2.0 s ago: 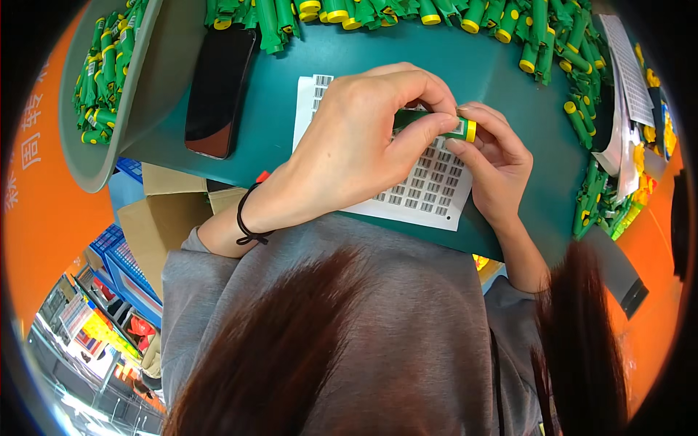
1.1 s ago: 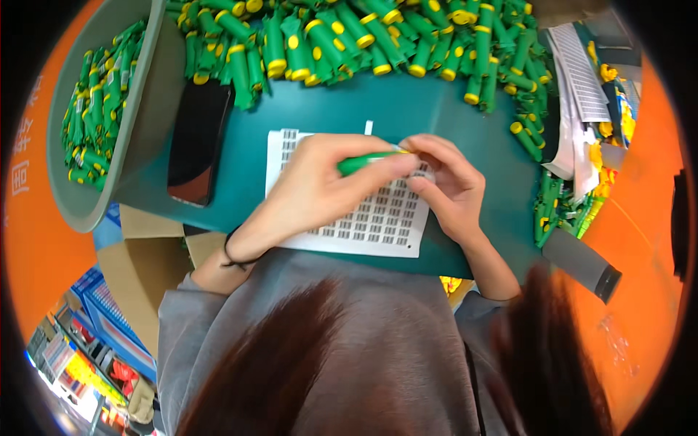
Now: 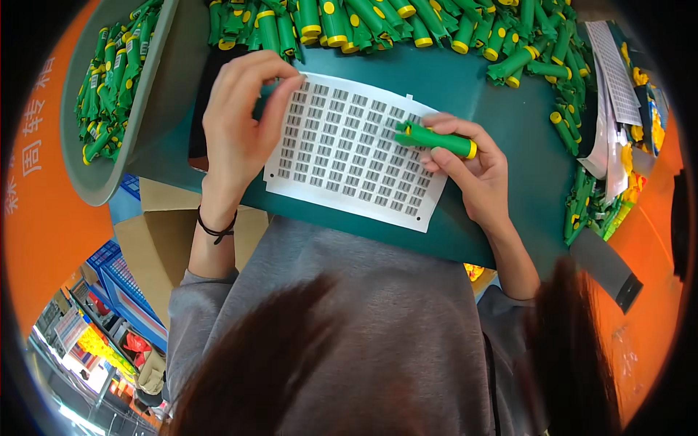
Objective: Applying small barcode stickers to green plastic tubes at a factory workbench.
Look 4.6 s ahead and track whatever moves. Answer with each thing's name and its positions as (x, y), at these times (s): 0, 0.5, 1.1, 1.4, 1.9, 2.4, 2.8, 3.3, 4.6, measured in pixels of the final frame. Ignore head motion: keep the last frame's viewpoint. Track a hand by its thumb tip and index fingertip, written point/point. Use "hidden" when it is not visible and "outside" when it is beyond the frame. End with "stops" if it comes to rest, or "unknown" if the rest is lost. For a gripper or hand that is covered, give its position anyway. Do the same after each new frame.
white barcode sticker sheet: (356, 150) (356, 150) (356, 150) (356, 150) (356, 150) (356, 150) (356, 150) (356, 150) (414, 173)
green tube with yellow cap: (437, 141) (419, 150) (421, 143) (423, 145) (427, 145) (434, 165) (451, 199) hidden hidden
left hand: (293, 81)/(288, 73) (421, 145)/(420, 134) (431, 146)/(430, 136) (433, 146)/(432, 136) (439, 145)/(436, 136) (450, 177)/(445, 172) (465, 213)/(453, 199) (189, 122)/(179, 95) (345, 145)/(352, 112)
right hand: (438, 150)/(436, 119) (434, 165)/(434, 127) (441, 165)/(450, 125) (442, 166)/(453, 127) (445, 168)/(454, 128) (485, 169)/(460, 118) (532, 140)/(453, 71) (469, 153)/(472, 137) (500, 163)/(503, 141)

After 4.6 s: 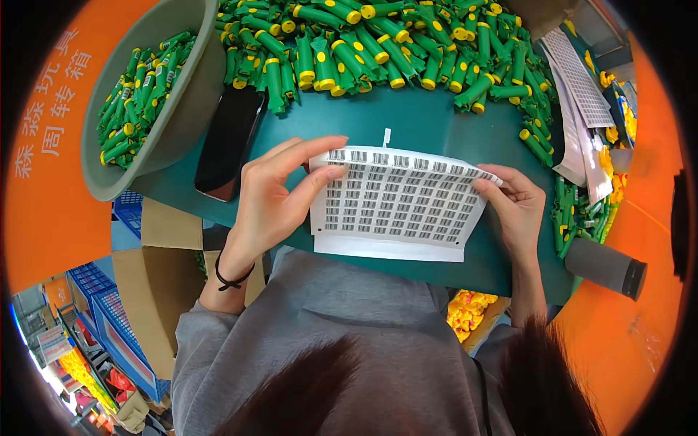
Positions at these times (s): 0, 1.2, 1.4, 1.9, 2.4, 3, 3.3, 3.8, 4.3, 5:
white barcode sticker sheet: (397, 201) (384, 208) (376, 209) (376, 210) (377, 212) (379, 215) (380, 225) stops
left hand: (334, 172)/(339, 142) (380, 167)/(384, 144) (353, 169)/(356, 151) (351, 164)/(354, 145) (369, 170)/(373, 150) (349, 173)/(347, 156) (334, 184)/(337, 170) (346, 187)/(352, 158) (344, 181)/(351, 143) (350, 188)/(353, 166)
right hand: (477, 185)/(477, 165) (427, 170)/(424, 149) (426, 172)/(424, 151) (412, 174)/(408, 150) (412, 171)/(407, 154) (395, 170)/(388, 152) (392, 186)/(388, 170) (386, 190)/(381, 170) (372, 185)/(373, 173) (374, 190)/(373, 171)

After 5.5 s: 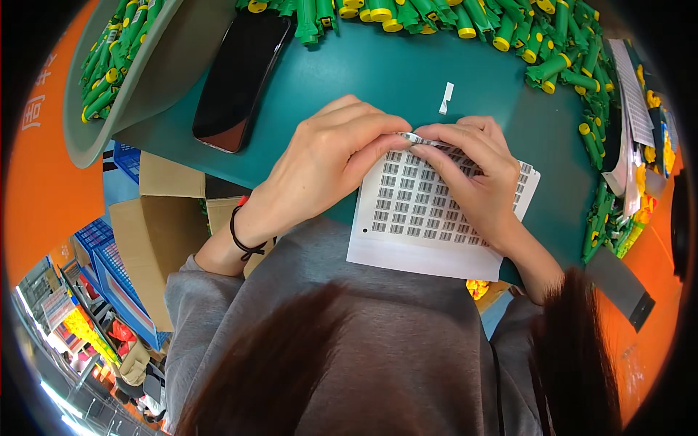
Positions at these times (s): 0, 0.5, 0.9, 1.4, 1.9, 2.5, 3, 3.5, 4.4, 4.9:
white barcode sticker sheet: (436, 203) (438, 198) (440, 193) (458, 187) (454, 208) (454, 208) (454, 208) (454, 208) (454, 208) (445, 196)
green tube with yellow cap: (548, 69) (548, 69) (548, 69) (548, 69) (545, 80) (486, 159) (484, 162) (481, 160) (463, 117) (85, 141)
small barcode sticker: hidden hidden hidden hidden (470, 92) (512, 171) (509, 172) (507, 171) hidden hidden
left hand: (396, 144)/(402, 125) (376, 140)/(399, 119) (388, 129)/(398, 114) (402, 108)/(405, 96) (455, 93)/(453, 71) (496, 163)/(494, 151) (494, 166)/(492, 153) (495, 164)/(490, 151) (440, 158)/(446, 118) (406, 132)/(409, 116)
right hand: (420, 152)/(425, 133) (433, 139)/(428, 122) (463, 137)/(466, 102) (449, 193)/(444, 167) (561, 103)/(567, 81) (494, 186)/(511, 150) (492, 188)/(511, 152) (492, 188)/(510, 153) (533, 212)/(521, 128) (457, 141)/(462, 130)

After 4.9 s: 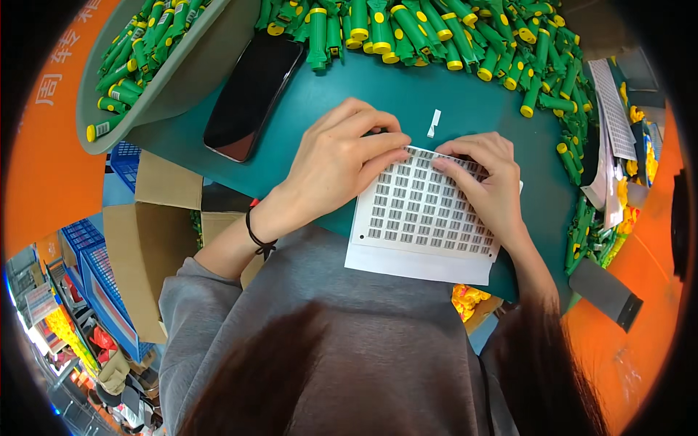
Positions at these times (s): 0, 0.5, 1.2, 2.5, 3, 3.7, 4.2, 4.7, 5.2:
white barcode sticker sheet: (430, 211) (436, 200) (434, 199) (434, 199) (434, 199) (429, 192) (428, 199) stops
green tube with yellow cap: (531, 96) (531, 96) (533, 95) (449, 173) (452, 176) hidden hidden hidden hidden
left hand: (396, 155)/(400, 141) (385, 144)/(403, 132) (402, 143)/(405, 128) (453, 175)/(446, 169) (461, 175)/(453, 164) (385, 93)/(387, 71) (408, 145)/(421, 133) (418, 137)/(422, 130) (412, 120)/(413, 110)
right hand: (441, 164)/(446, 154) (439, 146)/(444, 141) (516, 99)/(539, 112) (459, 194)/(467, 162) (459, 197)/(470, 167) (477, 162)/(483, 150) (470, 161)/(478, 154) (476, 159)/(482, 154) (556, 164)/(563, 152)

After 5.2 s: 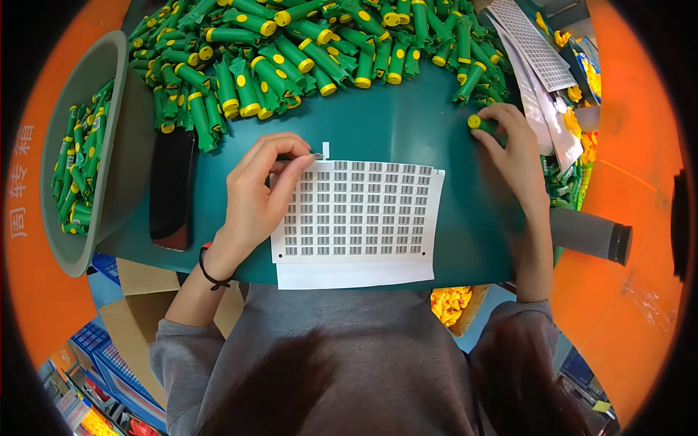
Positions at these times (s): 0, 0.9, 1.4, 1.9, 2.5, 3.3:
green tube with yellow cap: (487, 128) (360, 199) (361, 203) (35, 181) hidden hidden
left hand: (304, 160)/(300, 152) (365, 201)/(361, 186) (369, 200)/(361, 190) (49, 184)/(46, 167) (325, 181)/(333, 168) (321, 160)/(316, 149)
right hand: (479, 130)/(482, 114) (395, 208)/(391, 169) (394, 214)/(389, 175) (407, 172)/(406, 138) (400, 175)/(403, 164) (481, 88)/(470, 66)

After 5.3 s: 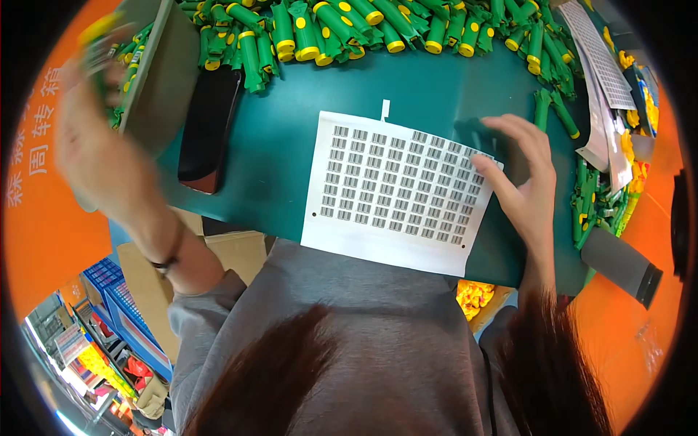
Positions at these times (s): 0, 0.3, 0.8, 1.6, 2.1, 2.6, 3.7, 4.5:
green tube with yellow cap: (542, 111) (542, 111) (542, 111) (447, 158) (449, 161) (47, 120) hidden hidden
green tube with yellow cap: (565, 116) (565, 116) (565, 116) (565, 116) (565, 116) (560, 111) (448, 155) (447, 172)
left hand: (98, 62)/(121, 41) (398, 140)/(405, 118) (399, 135)/(399, 126) (450, 161)/(446, 150) (454, 156)/(444, 142) (54, 103)/(56, 97) (452, 163)/(450, 152) (461, 162)/(448, 153)
right hand: (484, 156)/(498, 120) (470, 165)/(476, 151) (533, 129)/(552, 122) (472, 181)/(482, 147) (474, 187)/(482, 151) (567, 124)/(576, 109) (462, 179)/(473, 141) (459, 191)/(465, 158)

